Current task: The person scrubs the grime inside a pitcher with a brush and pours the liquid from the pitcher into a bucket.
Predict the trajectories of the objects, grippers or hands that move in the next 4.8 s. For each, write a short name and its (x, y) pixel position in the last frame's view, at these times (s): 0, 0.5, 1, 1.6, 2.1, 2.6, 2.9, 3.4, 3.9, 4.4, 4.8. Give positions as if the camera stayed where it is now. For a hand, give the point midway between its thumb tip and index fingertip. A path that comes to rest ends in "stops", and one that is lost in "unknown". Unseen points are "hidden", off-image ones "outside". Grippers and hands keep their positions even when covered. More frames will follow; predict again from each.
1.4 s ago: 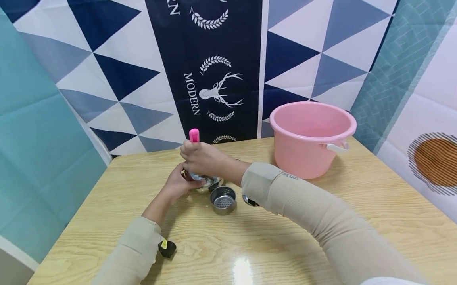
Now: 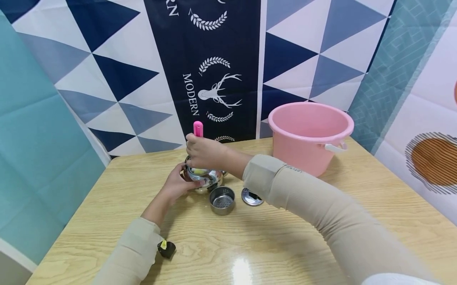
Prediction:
sponge brush with pink handle: (199, 151) (202, 149) (205, 148) (207, 148) (201, 149) (204, 149) (206, 148) (211, 147) (203, 148) (191, 151) (199, 146)
right hand: (204, 159) (208, 153) (213, 148) (211, 158) (205, 157) (211, 151) (214, 148) (217, 151) (208, 158) (198, 155) (206, 148)

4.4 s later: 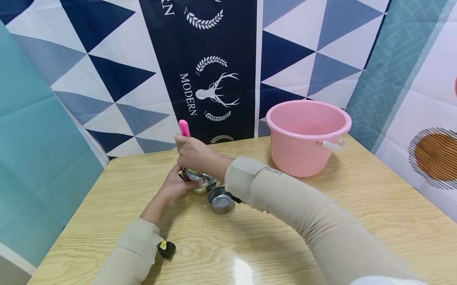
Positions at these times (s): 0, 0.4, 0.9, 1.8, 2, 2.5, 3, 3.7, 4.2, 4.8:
sponge brush with pink handle: (189, 150) (197, 146) (204, 146) (197, 148) (197, 149) (199, 146) (204, 145) (207, 146) (199, 148) (201, 145)
right hand: (196, 155) (204, 147) (212, 147) (201, 156) (201, 156) (205, 150) (212, 147) (214, 153) (202, 155) (208, 150)

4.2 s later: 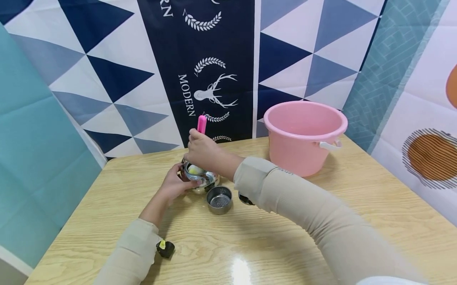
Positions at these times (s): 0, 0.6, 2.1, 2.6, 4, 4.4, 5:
sponge brush with pink handle: (198, 148) (200, 145) (203, 150) (207, 147) (207, 149) (209, 144) (214, 139)
right hand: (201, 156) (206, 151) (207, 157) (213, 152) (213, 153) (216, 147) (223, 139)

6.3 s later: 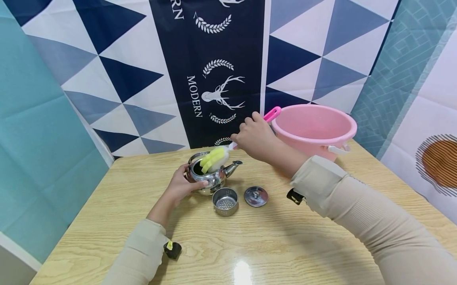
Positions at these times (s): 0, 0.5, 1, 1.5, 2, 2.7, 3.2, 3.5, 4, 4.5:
sponge brush with pink handle: (237, 143) (238, 145) (238, 146) (246, 152) (250, 159) (263, 157) (277, 162) (282, 168) (287, 179) (288, 183)
right hand: (244, 143) (245, 145) (246, 147) (251, 153) (255, 160) (272, 161) (290, 169) (296, 174) (299, 183) (298, 187)

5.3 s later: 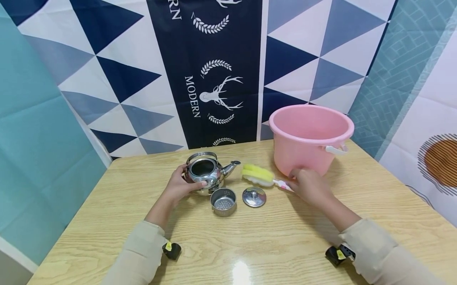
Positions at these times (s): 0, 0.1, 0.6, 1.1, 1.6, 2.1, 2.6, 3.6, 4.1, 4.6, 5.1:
stainless steel teapot pitcher: (206, 175) (206, 175) (206, 174) (205, 174) (204, 174) (208, 168) (219, 159) (243, 132) (256, 120) (272, 110) (282, 102)
left hand: (205, 173) (205, 173) (202, 171) (202, 168) (203, 170) (205, 164) (214, 148) (234, 116) (246, 105) (263, 95) (272, 87)
right hand: (296, 183) (291, 181) (255, 168) (238, 170) (232, 168) (235, 160) (247, 146) (271, 117) (285, 105) (303, 96) (314, 91)

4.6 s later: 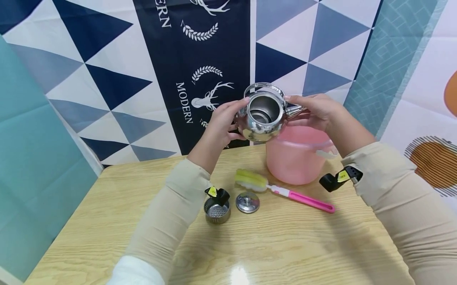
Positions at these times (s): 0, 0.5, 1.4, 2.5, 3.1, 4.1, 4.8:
stainless steel teapot pitcher: (262, 116) (272, 107) (282, 103) (287, 103) (290, 103) (292, 102) (293, 101)
left hand: (253, 100) (261, 92) (275, 89) (286, 93) (288, 95) (291, 97) (293, 96)
right hand: (291, 101) (302, 96) (315, 99) (317, 109) (319, 111) stops

